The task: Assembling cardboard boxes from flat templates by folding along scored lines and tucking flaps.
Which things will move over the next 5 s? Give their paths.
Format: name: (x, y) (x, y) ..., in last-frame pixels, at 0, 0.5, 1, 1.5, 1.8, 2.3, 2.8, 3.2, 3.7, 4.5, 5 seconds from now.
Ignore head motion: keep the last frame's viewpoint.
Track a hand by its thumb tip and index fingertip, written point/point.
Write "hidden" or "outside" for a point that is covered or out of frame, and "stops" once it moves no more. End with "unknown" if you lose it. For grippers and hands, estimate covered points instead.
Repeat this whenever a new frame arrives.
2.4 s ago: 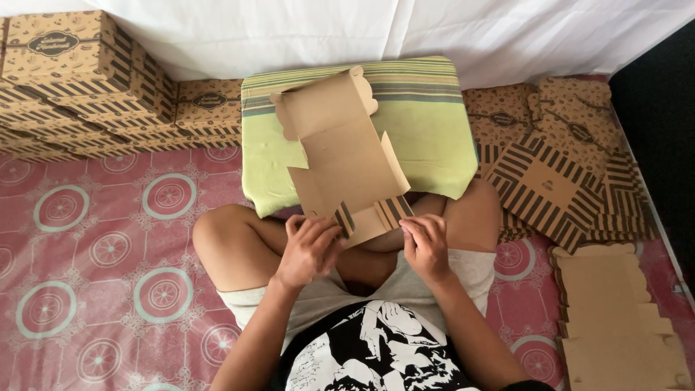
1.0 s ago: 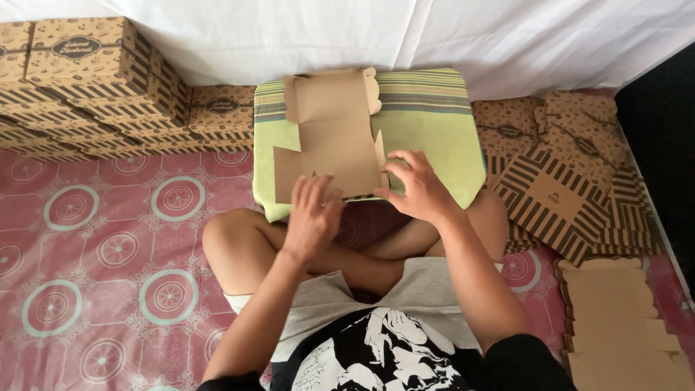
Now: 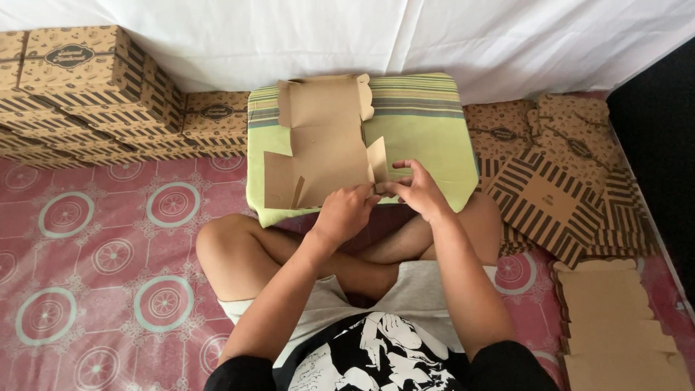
brown cardboard box template: (327, 143) (328, 142) (326, 142) (326, 142) (324, 142) (324, 140) (326, 141) (332, 143) (357, 138) stops
left hand: (379, 198)/(371, 190) (374, 192)/(370, 193) (375, 191)/(369, 187) (370, 187)/(367, 182) (372, 187)/(368, 181) (368, 186)/(367, 178) (370, 188)/(364, 169) (365, 182)/(354, 160) (330, 199)/(303, 185) (345, 202)/(330, 195) (357, 196)/(337, 191)
right hand: (387, 187)/(396, 167) (384, 183)/(394, 167) (379, 183)/(388, 168) (378, 182)/(387, 170) (377, 182)/(385, 170) (387, 186)/(391, 175) (383, 189)/(379, 173) (388, 180)/(384, 184) (440, 167)/(417, 158) (362, 202)/(357, 190) (367, 201)/(361, 187)

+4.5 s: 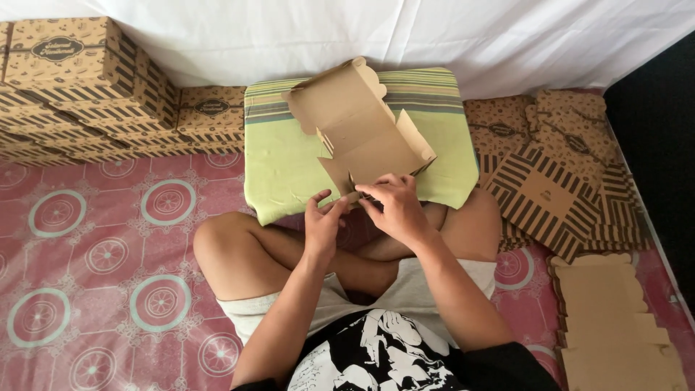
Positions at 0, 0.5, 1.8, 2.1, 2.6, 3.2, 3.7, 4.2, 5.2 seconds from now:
brown cardboard box template: (359, 137) (362, 135) (360, 134) (362, 135) (362, 133) (362, 134) (362, 132) (350, 137) (339, 138)
left hand: (345, 200)/(328, 193) (357, 195)/(336, 189) (360, 194)/(341, 189) (364, 193)/(345, 189) (365, 191)/(344, 186) (381, 205)/(367, 182) (362, 199)/(369, 190) (327, 194)/(329, 199) (301, 189)/(307, 195)
right hand: (362, 201)/(357, 188) (367, 200)/(361, 186) (368, 201)/(360, 193) (378, 190)/(371, 186) (375, 189)/(369, 174) (384, 191)/(380, 165) (381, 186)/(378, 164) (416, 182)/(405, 174) (401, 187)/(394, 181)

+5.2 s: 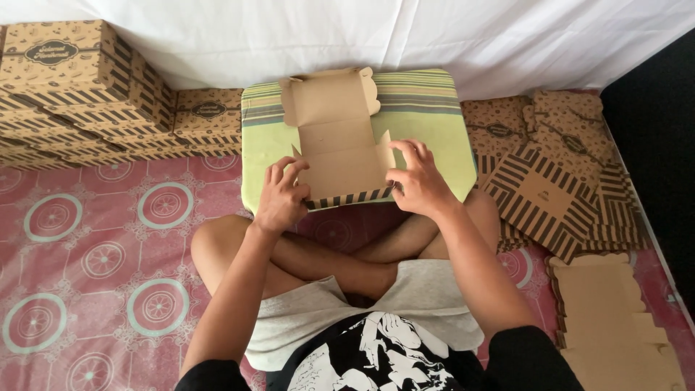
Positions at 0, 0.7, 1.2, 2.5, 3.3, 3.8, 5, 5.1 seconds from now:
brown cardboard box template: (337, 141) (335, 150) (345, 161) (339, 155) (309, 161) (313, 159) stops
left hand: (300, 193)/(305, 199) (297, 134)/(290, 139) (317, 147)/(301, 139) (292, 128)/(273, 122) (348, 163)/(345, 165) (348, 164)/(350, 163) stops
right hand: (399, 189)/(393, 184) (374, 124)/(380, 130) (376, 127)/(390, 128) (378, 162)/(382, 151) (350, 179)/(359, 157) (362, 169)/(368, 153) stops

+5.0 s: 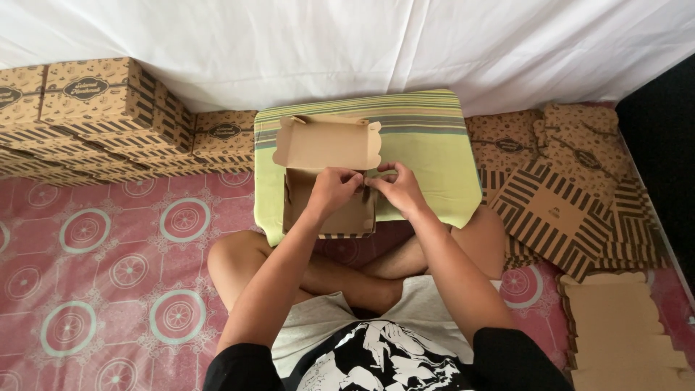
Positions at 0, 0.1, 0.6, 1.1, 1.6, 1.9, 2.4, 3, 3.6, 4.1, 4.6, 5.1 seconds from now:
brown cardboard box template: (327, 174) (327, 173) (327, 173) (328, 172) (327, 171) (327, 172) (327, 172) (329, 173) (361, 173) (370, 172) stops
left hand: (358, 178)/(359, 178) (358, 178)/(359, 178) (361, 178)/(361, 177) (361, 180)/(360, 179) (362, 178)/(363, 187) (364, 177)/(363, 185) (369, 176)/(367, 184) (350, 196)/(340, 187) (336, 202)/(319, 185) (341, 208)/(324, 189) (338, 211)/(316, 191) (339, 197)/(315, 195)
right hand: (367, 182)/(379, 171) (370, 181)/(380, 171) (367, 183)/(380, 172) (369, 179)/(378, 170) (373, 178)/(376, 170) (372, 179)/(377, 170) (373, 179)/(372, 172) (379, 179)/(372, 178) (412, 169)/(401, 149) (345, 191)/(343, 188) (349, 198)/(348, 194) (345, 199)/(345, 197)

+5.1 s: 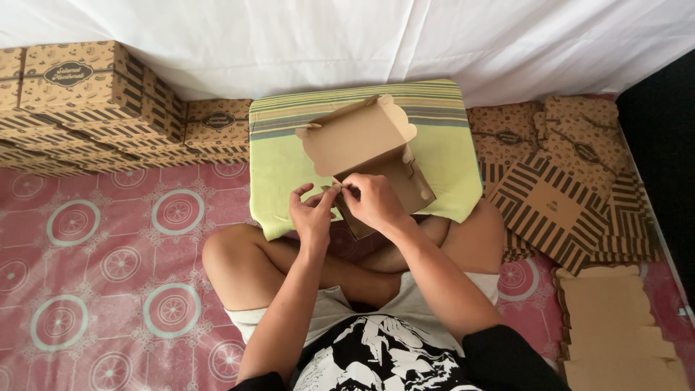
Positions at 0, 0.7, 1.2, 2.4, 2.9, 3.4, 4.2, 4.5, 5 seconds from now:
brown cardboard box template: (366, 164) (364, 165) (363, 167) (349, 157) (342, 162) (345, 160) (354, 175) (357, 177) (352, 163)
left hand: (337, 188)/(312, 187) (332, 190)/(312, 190) (324, 195)/(315, 188) (313, 171)/(310, 177) (301, 178)/(288, 156) (311, 175)/(294, 159) (315, 174)/(312, 170) (316, 178)/(313, 173) (317, 170)/(313, 167)
right hand: (344, 191)/(343, 188) (343, 196)/(341, 195) (341, 194)/(338, 190) (403, 153)/(416, 145) (378, 166)/(394, 157) (384, 166)/(389, 149) (393, 165)/(389, 161) (398, 170)/(393, 166) (401, 152)/(399, 158)

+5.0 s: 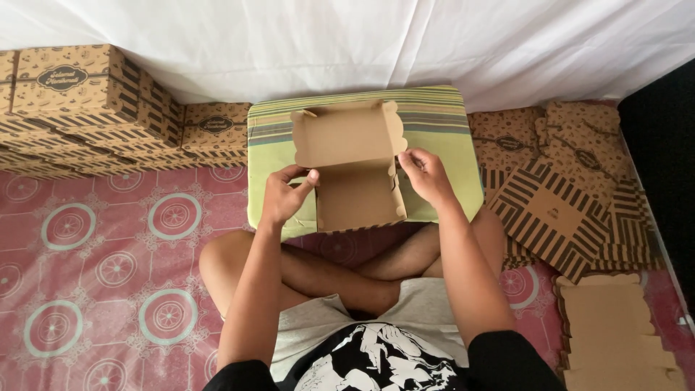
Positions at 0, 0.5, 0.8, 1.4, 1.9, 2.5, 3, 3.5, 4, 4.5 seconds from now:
brown cardboard box template: (352, 166) (351, 169) (349, 161) (346, 154) (322, 173) (318, 188) stops
left hand: (317, 173)/(313, 170) (309, 185)/(303, 193) (307, 182)/(303, 186) (304, 168)/(295, 162) (339, 167)/(343, 152) (350, 181)/(348, 180) (350, 184)/(348, 179) (351, 185)/(348, 182) (342, 186)/(346, 183) (348, 184)/(343, 181)
right hand: (401, 156)/(399, 162) (397, 175)/(408, 183) (389, 166)/(405, 175) (408, 107)/(408, 103) (366, 148)/(365, 144) (355, 174)/(351, 172) (355, 178)/(353, 177) (357, 186)/(356, 182) (357, 190)/(353, 179) (358, 187)/(356, 184)

